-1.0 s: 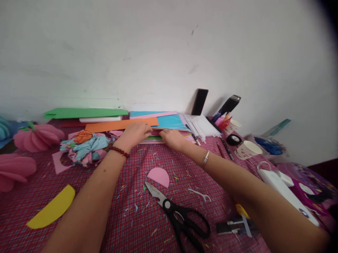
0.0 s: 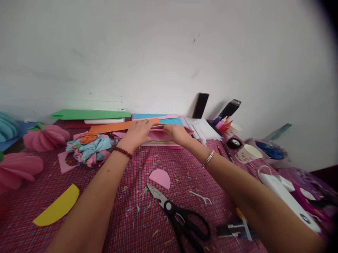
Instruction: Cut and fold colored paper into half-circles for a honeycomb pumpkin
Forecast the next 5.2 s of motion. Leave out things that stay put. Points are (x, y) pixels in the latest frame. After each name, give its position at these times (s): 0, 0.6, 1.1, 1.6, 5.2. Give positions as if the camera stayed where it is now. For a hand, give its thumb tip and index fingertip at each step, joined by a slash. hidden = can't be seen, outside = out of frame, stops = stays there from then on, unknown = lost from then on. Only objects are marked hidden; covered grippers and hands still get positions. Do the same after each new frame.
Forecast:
large pink paper sheet: (161, 134) (163, 135) (164, 137) (170, 126) hidden
stack of colored paper: (167, 122) (164, 121) (171, 122) (167, 117) (172, 134)
left hand: (151, 135)/(155, 126) (148, 138)/(155, 127) (150, 135)/(156, 127) (154, 134)/(154, 123) (202, 139)/(194, 109)
right hand: (164, 130)/(164, 132) (177, 128)/(176, 132) (184, 134)/(182, 135) (185, 123)/(183, 126) unknown

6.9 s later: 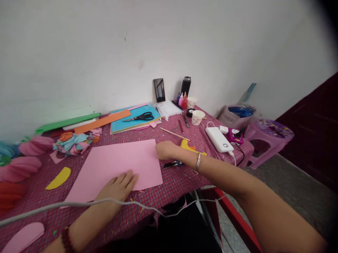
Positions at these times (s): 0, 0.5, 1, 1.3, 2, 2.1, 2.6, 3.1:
large pink paper sheet: (119, 166) (119, 167) (119, 164) (118, 165) (118, 165) (118, 165) (114, 188) (111, 187)
small white plastic pick: hidden hidden hidden hidden (162, 140) (166, 139) (187, 133) (187, 133)
left hand: (122, 187)/(136, 177) (120, 187)/(137, 175) (115, 184)/(123, 183) (117, 183)/(124, 183) (114, 185)/(122, 185) (115, 183)/(122, 184) (115, 213)/(119, 217) (117, 213)/(120, 214)
right hand: (160, 156)/(158, 153) (159, 156)/(158, 152) (160, 155)/(159, 153) (160, 153)/(158, 151) (171, 144)/(171, 141) (180, 137)/(180, 135) (186, 167)/(179, 152) (195, 159)/(193, 155)

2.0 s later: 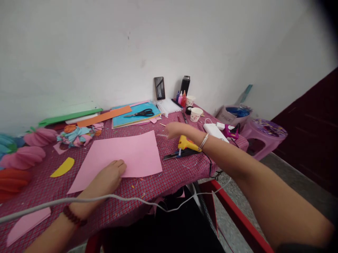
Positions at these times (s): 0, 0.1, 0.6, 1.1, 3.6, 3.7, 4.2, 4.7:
large pink paper sheet: (120, 157) (120, 156) (117, 176) (114, 176) (112, 180) (116, 180) (130, 176) (131, 173)
small white plastic pick: (162, 135) (166, 134) (186, 129) stops
yellow glue gun: (187, 144) (187, 144) (183, 141) (188, 144) (216, 127) stops
blue and black utility knives: (181, 154) (181, 154) (181, 154) (181, 154) (197, 139) (198, 139) (202, 143) (202, 143)
left hand: (117, 174)/(124, 175) (118, 173)/(124, 174) (118, 199)/(122, 203) (120, 200)/(122, 201) (109, 210)/(122, 199) (114, 209)/(125, 201) (121, 218)/(134, 203) (89, 192)/(95, 190)
right hand: (171, 138)/(170, 136) (179, 132)/(180, 130) (185, 157)/(179, 144) (193, 151)/(192, 148) (203, 144)/(203, 139) (202, 146)/(201, 138) (170, 172)/(166, 174) (163, 157)/(163, 157)

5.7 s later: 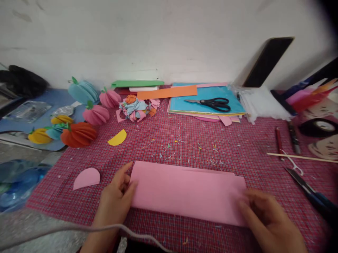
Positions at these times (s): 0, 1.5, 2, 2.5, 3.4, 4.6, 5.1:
large pink paper sheet: (186, 191) (173, 181) (173, 178) (184, 189) (185, 192) (177, 184) (182, 186)
right hand: (240, 201)/(239, 193) (239, 200)/(230, 199) (238, 196)/(228, 195) (240, 199)/(233, 196) (236, 204)/(234, 197) (237, 197)/(231, 195) (234, 197)/(228, 195)

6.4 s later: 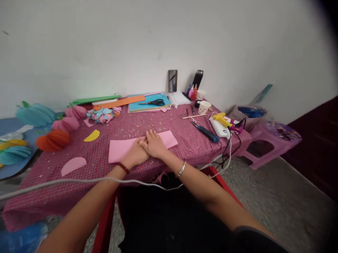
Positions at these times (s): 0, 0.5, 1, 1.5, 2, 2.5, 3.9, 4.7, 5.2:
large pink paper sheet: (143, 146) (145, 146) (145, 145) (150, 147) (152, 145) (153, 146) (150, 146) (152, 150) (155, 147)
left hand: (153, 148)/(156, 139) (124, 153)/(118, 143) (135, 159)/(142, 148) (130, 159)/(138, 154) (126, 155)/(126, 157) (124, 151)/(120, 147) unknown
right hand: (141, 142)/(148, 133) (166, 143)/(170, 133) (162, 152)/(156, 142) (163, 149)/(159, 148) (180, 140)/(180, 143) (177, 139)/(180, 140) (180, 136)/(178, 133) (179, 135)/(178, 134) (178, 136)/(178, 136)

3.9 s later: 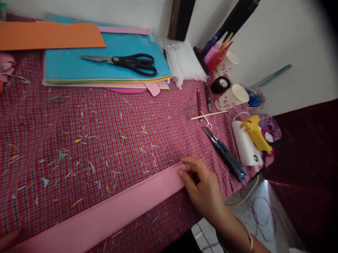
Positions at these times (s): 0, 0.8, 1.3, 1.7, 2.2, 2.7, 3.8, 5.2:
large pink paper sheet: (108, 214) (117, 212) (125, 207) (123, 211) (124, 206) (110, 214) (103, 221) (113, 212)
right hand: (183, 170)/(180, 161) (180, 168)/(178, 162) (179, 168)/(178, 163) (179, 167)/(177, 166) (178, 175)/(176, 174) (176, 180)/(174, 175) (150, 216)/(151, 175) (156, 216)/(163, 173)

